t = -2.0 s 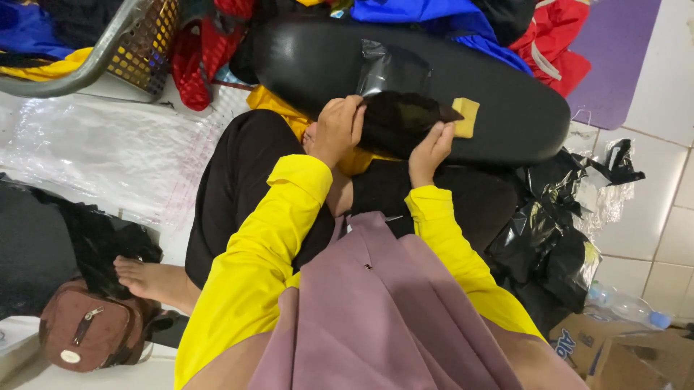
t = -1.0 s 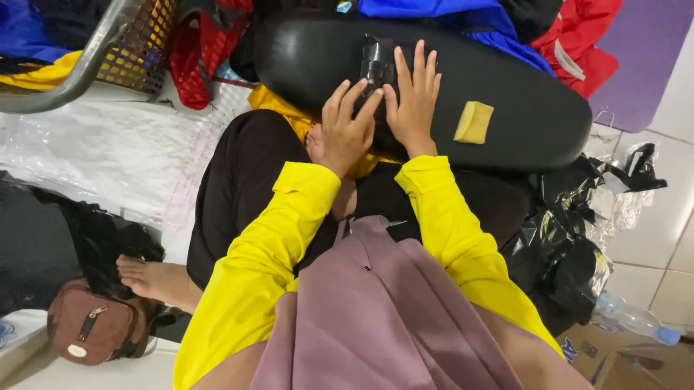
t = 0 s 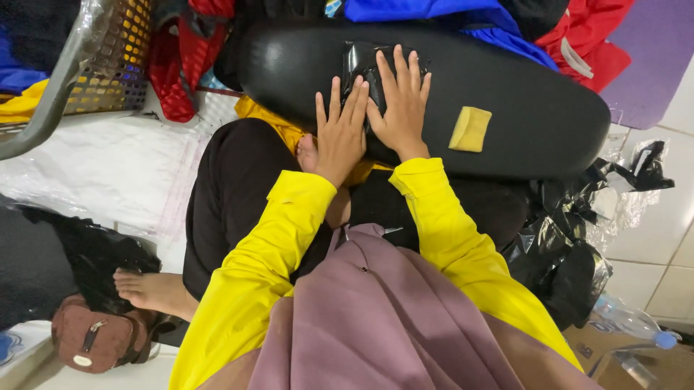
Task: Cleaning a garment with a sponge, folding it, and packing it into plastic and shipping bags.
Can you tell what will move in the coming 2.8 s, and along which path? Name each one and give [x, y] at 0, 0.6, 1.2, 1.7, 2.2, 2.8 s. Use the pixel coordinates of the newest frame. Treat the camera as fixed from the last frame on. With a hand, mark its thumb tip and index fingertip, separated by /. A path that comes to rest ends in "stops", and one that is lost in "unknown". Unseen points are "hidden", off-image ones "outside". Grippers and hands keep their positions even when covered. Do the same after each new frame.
black plastic shipping bag: [377, 82] [379, 82] [387, 100] [395, 93] [371, 97] [378, 94]
left hand: [360, 119]/[367, 84] [363, 124]/[369, 98] [355, 123]/[361, 110] [350, 129]/[308, 79] [370, 114]/[361, 117] [370, 115]/[363, 125]
right hand: [367, 95]/[378, 55] [373, 97]/[381, 60] [357, 149]/[365, 103] [407, 120]/[405, 99] [401, 110]/[425, 76] [368, 112]/[372, 75]

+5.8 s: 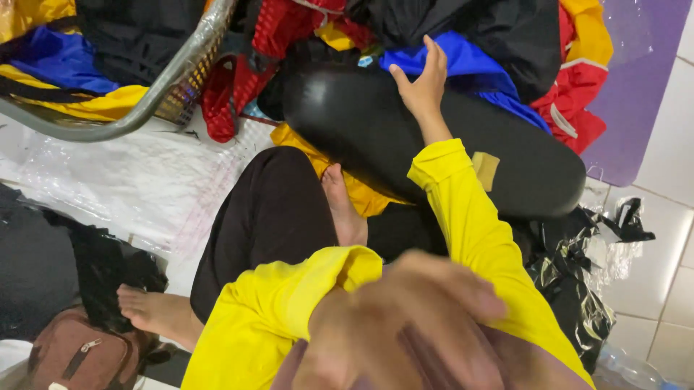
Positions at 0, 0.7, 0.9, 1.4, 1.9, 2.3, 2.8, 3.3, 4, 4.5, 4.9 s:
black fabric garment: [483, 32] [486, 22] [460, 72] [444, 126] [422, 161] [453, 108] [457, 99] [441, 104] [447, 120] [457, 129] [460, 134]
left hand: [280, 354]/outside [385, 109]/[393, 102] [330, 93]/[368, 77] [374, 129]/[369, 99] [331, 109]/[324, 77] [386, 114]/[364, 99] [403, 120]/[389, 88] [390, 135]/[352, 102] [445, 175]/[425, 138] [440, 157]/[437, 135] [437, 160]/[443, 157]
right hand: [394, 66]/[425, 37] [441, 27]/[443, 38] [407, 163]/[413, 167] [402, 199]/[455, 160] outside [529, 174]/[560, 166] [452, 178]/[485, 160] [460, 174]/[487, 157] [463, 171]/[489, 155] [466, 174]/[489, 156] [468, 175]/[489, 156]

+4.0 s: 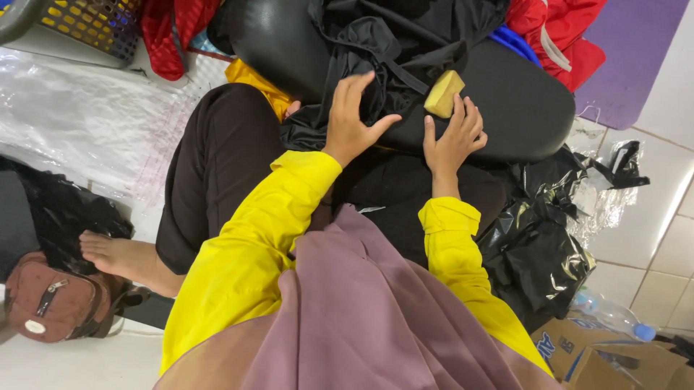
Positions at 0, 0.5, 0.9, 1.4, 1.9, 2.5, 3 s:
yellow sponge: [444, 94] [444, 94] [444, 94] hidden hidden hidden [491, 107]
black fabric garment: [396, 49] [401, 57] [402, 62] [405, 81] [397, 64] [395, 66] [346, 73]
left hand: [400, 116]/[373, 72] [384, 90]/[383, 65] [379, 93]/[387, 89] [402, 125]/[417, 114] [363, 91]/[355, 86] [364, 78]/[348, 107] [296, 45]/[299, 28]
right hand: [429, 116]/[457, 96] [432, 118]/[456, 97] [436, 120]/[457, 97] [448, 110]/[460, 103] [433, 116]/[465, 98] [420, 118]/[444, 99] [471, 115]/[488, 106]

